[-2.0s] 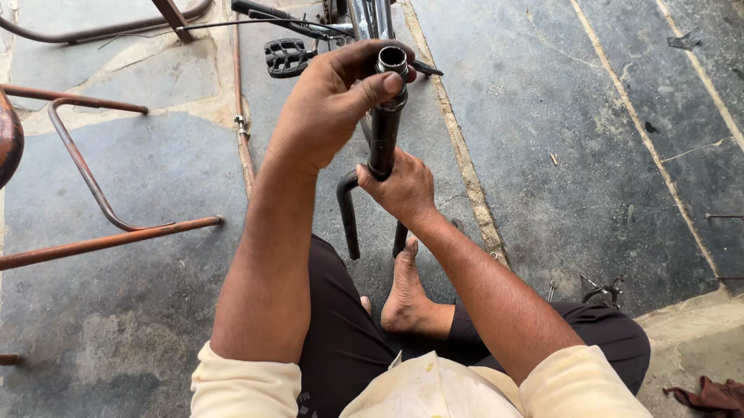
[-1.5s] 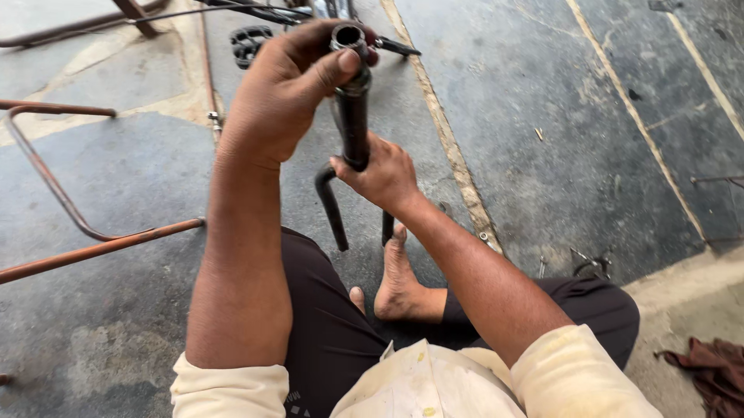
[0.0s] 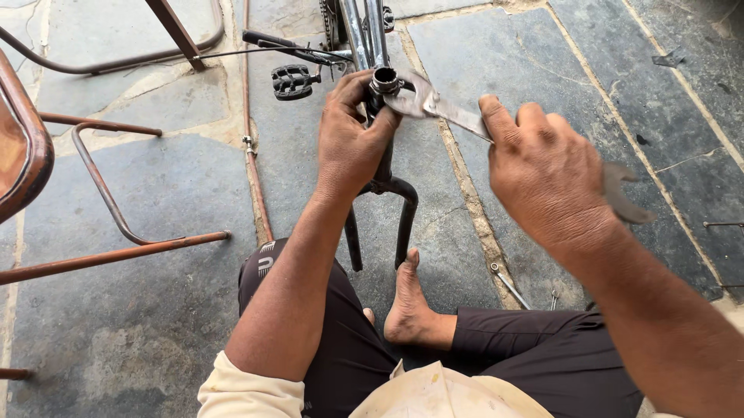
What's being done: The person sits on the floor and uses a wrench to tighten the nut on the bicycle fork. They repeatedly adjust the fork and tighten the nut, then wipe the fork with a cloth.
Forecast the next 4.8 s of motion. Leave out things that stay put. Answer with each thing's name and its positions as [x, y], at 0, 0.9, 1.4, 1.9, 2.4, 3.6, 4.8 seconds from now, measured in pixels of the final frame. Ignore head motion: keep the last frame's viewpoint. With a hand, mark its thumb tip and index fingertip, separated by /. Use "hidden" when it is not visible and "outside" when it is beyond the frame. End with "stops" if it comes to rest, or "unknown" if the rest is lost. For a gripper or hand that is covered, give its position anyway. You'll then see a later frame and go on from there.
large double-ended steel wrench: [511, 139] [353, 6] [238, 189] [358, 212] [495, 129] [476, 180] [482, 172]
black bicycle fork and frame: [380, 180] [372, 175] [375, 208] [327, 197] [363, 190] [365, 184] [365, 180]
round metal fork nut: [385, 82] [391, 83] [359, 78] [357, 82] [373, 73] [348, 91] [351, 83]
left hand: [399, 106]/[392, 84] [402, 108]/[392, 99] [318, 74]/[298, 43] [388, 98]/[352, 61] [407, 115]/[306, 56] [383, 107]/[373, 86] [388, 99]/[376, 82]
right hand: [490, 140]/[488, 98] [302, 21]/[311, 9] [276, 197]/[253, 163] [363, 224]/[382, 201] [525, 165]/[524, 154] [477, 233]/[508, 194] [492, 209]/[504, 163]

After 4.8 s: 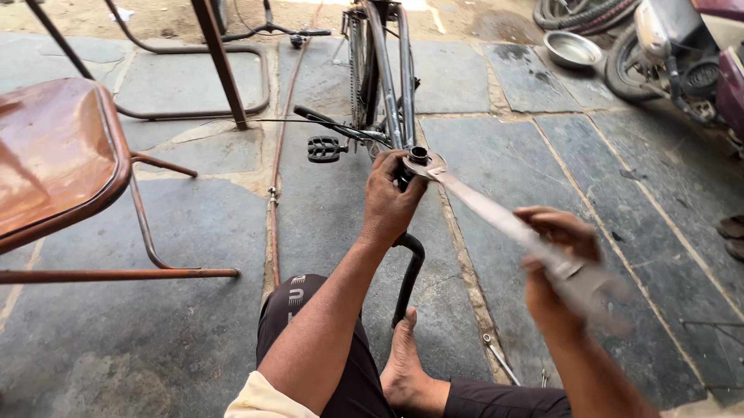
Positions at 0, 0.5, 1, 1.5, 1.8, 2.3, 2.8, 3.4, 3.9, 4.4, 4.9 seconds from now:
large double-ended steel wrench: [517, 232] [427, 90] [374, 266] [404, 265] [371, 234] [393, 240] [524, 189] [307, 135] [527, 200] [394, 83] [452, 254]
black bicycle fork and frame: [401, 238] [399, 232] [408, 241] [414, 241] [418, 241] [411, 240] [403, 239] [403, 238] [404, 239] [405, 235] [409, 241]
right hand: [528, 260]/[533, 228] [425, 60]/[426, 64] [341, 328]/[340, 308] [380, 314]/[373, 290] [346, 274]/[336, 250] [363, 287]/[355, 262] [575, 200]/[559, 184] [272, 168]/[290, 136] [574, 219]/[558, 199] [361, 51]/[379, 60] [430, 316]/[446, 292]

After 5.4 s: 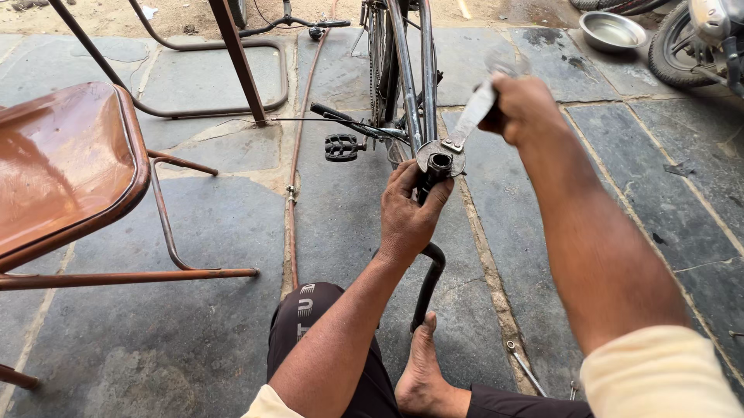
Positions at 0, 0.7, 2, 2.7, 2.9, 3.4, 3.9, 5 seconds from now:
large double-ended steel wrench: [477, 109] [476, 274] [538, 259] [303, 88] [362, 238] [522, 147] [280, 119] [483, 350]
black bicycle fork and frame: [425, 248] [428, 253] [428, 254] [425, 256] [428, 256] [423, 258] [426, 256] [410, 250]
round metal fork nut: [439, 164] [441, 172] [437, 168] [435, 170] [435, 170] [437, 167] hidden [421, 170]
left hand: [453, 181]/[446, 172] [446, 188]/[442, 171] [448, 187]/[442, 173] [447, 185]/[437, 178] [442, 188]/[434, 175] [447, 186]/[441, 176] [445, 191]/[437, 181] [405, 128]/[400, 142]
right hand: [500, 78]/[494, 88] [453, 347]/[472, 323] [556, 312]/[545, 273] [291, 119]/[314, 97] [314, 290]/[319, 279] [589, 129]/[565, 130] [276, 163]/[293, 139] [471, 375]/[468, 364]

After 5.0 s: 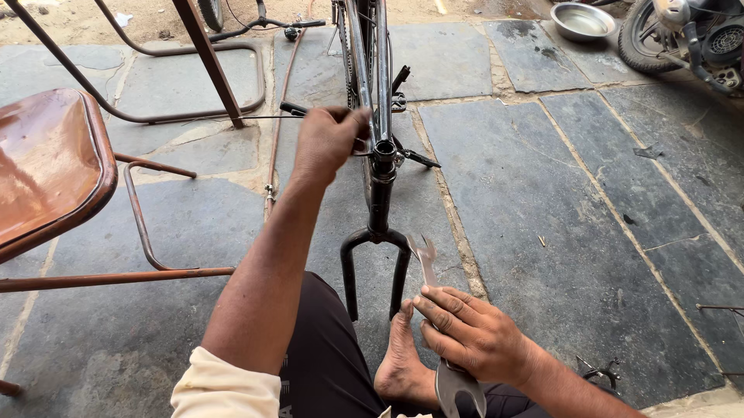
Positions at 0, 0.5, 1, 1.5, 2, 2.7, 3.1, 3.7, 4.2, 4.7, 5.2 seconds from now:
large double-ended steel wrench: [439, 313] [463, 378] [458, 380] [457, 374] [511, 317] [474, 244] [439, 252] [463, 241] [492, 191] [353, 81] [429, 239]
round metal fork nut: [384, 151] [384, 151] [384, 151] [387, 158] [385, 156] [393, 154] [393, 157] [396, 157] [403, 157] [403, 153] [394, 152]
left hand: [365, 114]/[364, 128] [378, 135]/[375, 137] [342, 104]/[340, 144] [395, 168]/[398, 154] [408, 165]/[392, 152] [408, 170]/[401, 158] [405, 171]/[403, 157] [407, 170]/[407, 159] [410, 171]/[407, 161] [412, 168]/[406, 167] [411, 171]/[409, 159]
right hand: [428, 337]/[426, 327] [463, 374]/[453, 357] [454, 375]/[449, 356] [458, 372]/[453, 355] [512, 302]/[509, 306] [477, 272]/[498, 256] [438, 296]/[465, 282] [477, 273]/[493, 259] [541, 198]/[530, 185] [308, 45]/[327, 58] [415, 293]/[430, 268]

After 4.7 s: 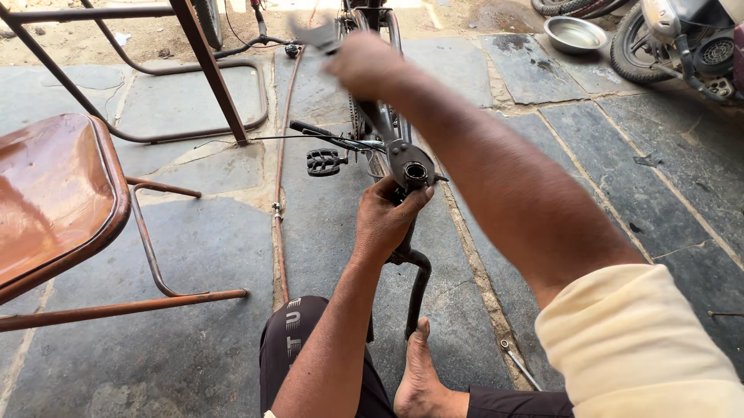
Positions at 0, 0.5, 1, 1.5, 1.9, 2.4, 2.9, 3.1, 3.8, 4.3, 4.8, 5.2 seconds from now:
large double-ended steel wrench: [366, 104] [461, 273] [446, 99] [193, 123] [556, 323] [510, 368] [524, 285] [500, 256] [515, 210] [465, 118] [277, 136] [463, 289]
black bicycle fork and frame: [402, 252] [403, 258] [398, 255] [404, 256] [405, 262] [405, 263] [411, 270] [409, 267] [406, 267] [404, 262] [407, 262] [410, 264]
round metal fork nut: [415, 174] [417, 180] [424, 169] [424, 174] [423, 180] [423, 180] [424, 184] [419, 182] [423, 180] [426, 174] [426, 180] [426, 188]
left hand: [429, 192]/[422, 190] [428, 195]/[425, 183] [431, 191]/[426, 179] [424, 190]/[424, 180] [405, 182]/[407, 179] [375, 171]/[379, 180] [437, 197]/[427, 185] [435, 198]/[426, 183] [437, 196]/[431, 185] [436, 195]/[431, 185] [431, 195]/[428, 187] [432, 194]/[427, 179]
right hand: [322, 70]/[340, 83] [450, 330]/[463, 303] [454, 56]/[456, 61] [232, 150]/[207, 114] [535, 289]/[534, 298] [525, 312]/[500, 324] [506, 308]/[507, 284] [508, 282]/[501, 235] [533, 234]/[496, 202] [478, 113]/[464, 107] [263, 172]/[278, 144] [444, 368]/[453, 331]

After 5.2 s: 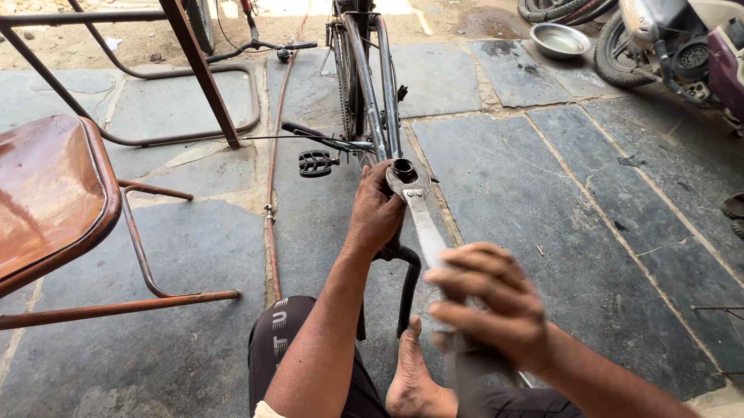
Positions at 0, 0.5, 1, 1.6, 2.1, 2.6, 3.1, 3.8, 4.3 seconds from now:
large double-ended steel wrench: [439, 265] [449, 119] [317, 190] [501, 165] [356, 91] [438, 283] [483, 274] [429, 261] [421, 261]
black bicycle fork and frame: [392, 250] [398, 245] [416, 297] [397, 245] [398, 238] [397, 246] stops
right hand: [422, 340]/[430, 305] [475, 89]/[465, 98] [236, 215]/[250, 211] [573, 167]/[532, 169] [312, 71]/[332, 71] [424, 355]/[428, 336] [457, 326]/[458, 301] [407, 318]/[402, 297] [389, 324]/[390, 293]

